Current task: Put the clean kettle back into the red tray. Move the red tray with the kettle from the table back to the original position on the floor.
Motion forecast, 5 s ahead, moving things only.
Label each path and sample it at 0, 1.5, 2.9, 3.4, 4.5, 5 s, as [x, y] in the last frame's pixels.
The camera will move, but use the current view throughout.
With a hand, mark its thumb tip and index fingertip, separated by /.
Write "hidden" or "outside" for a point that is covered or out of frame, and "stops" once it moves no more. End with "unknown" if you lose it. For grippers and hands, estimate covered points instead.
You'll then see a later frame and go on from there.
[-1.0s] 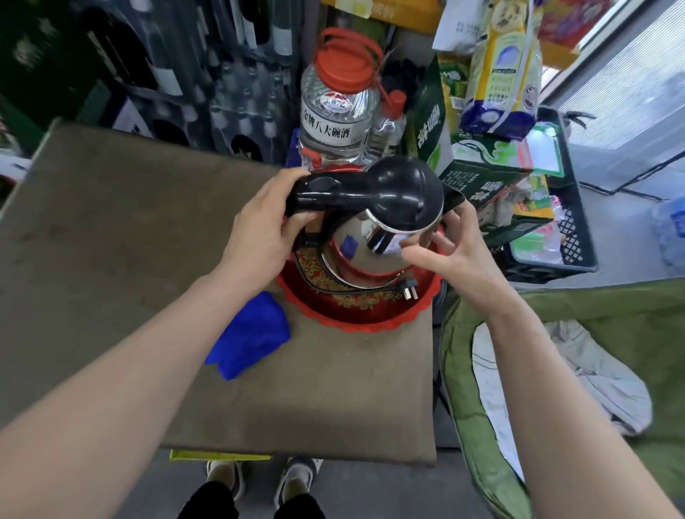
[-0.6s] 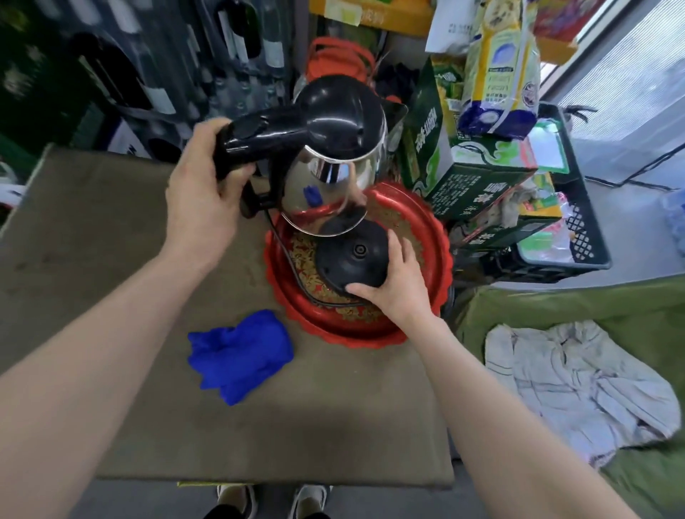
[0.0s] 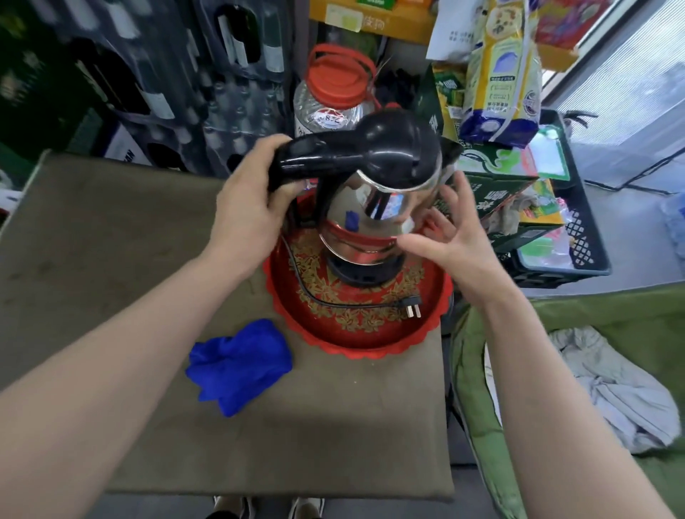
steel electric kettle with black lid and handle: [375, 190] [388, 205] [374, 210] [366, 215] hidden hidden
round red tray with gold pattern: [359, 281] [359, 281] [356, 283] [350, 301] hidden hidden
black kettle base with power cord: [364, 270] [364, 270] [364, 270] [358, 298] hidden hidden
left hand: [297, 182]/[293, 145] [322, 191]/[324, 141] [286, 283]/[259, 257] [251, 304]/[250, 268] unknown
right hand: [394, 240]/[439, 173] [411, 208]/[433, 179] [433, 262]/[444, 247] [444, 284]/[447, 266] outside unknown

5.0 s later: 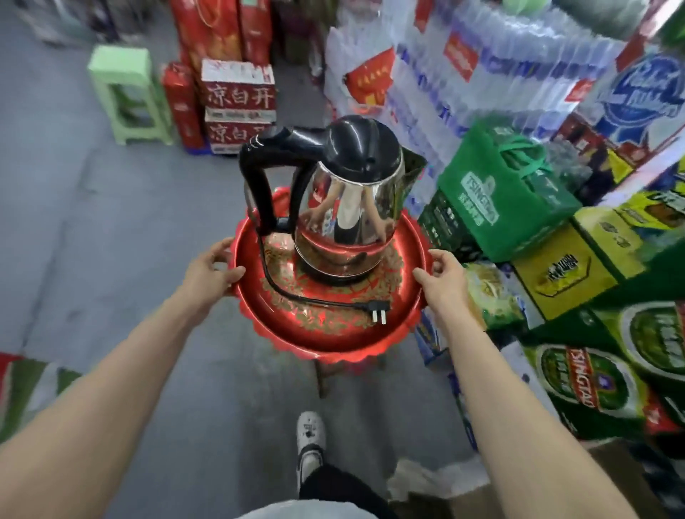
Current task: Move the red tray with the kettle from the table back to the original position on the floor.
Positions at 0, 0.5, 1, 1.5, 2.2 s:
steel electric kettle with black lid and handle: [348, 199] [243, 97] [208, 39] [206, 5] [236, 44]
round red tray with gold pattern: [331, 280] [245, 160] [205, 84] [200, 37] [219, 51]
black kettle base with power cord: [336, 276] [245, 150] [203, 72] [199, 25] hidden
left hand: [241, 271]/[239, 243] [169, 156]/[163, 136] [145, 75]/[142, 63] [154, 26]/[152, 15] [191, 33]/[196, 29]
right hand: [415, 275]/[423, 259] [307, 147]/[313, 136] [257, 77]/[260, 71] [242, 34]/[246, 31] [250, 59]/[256, 60]

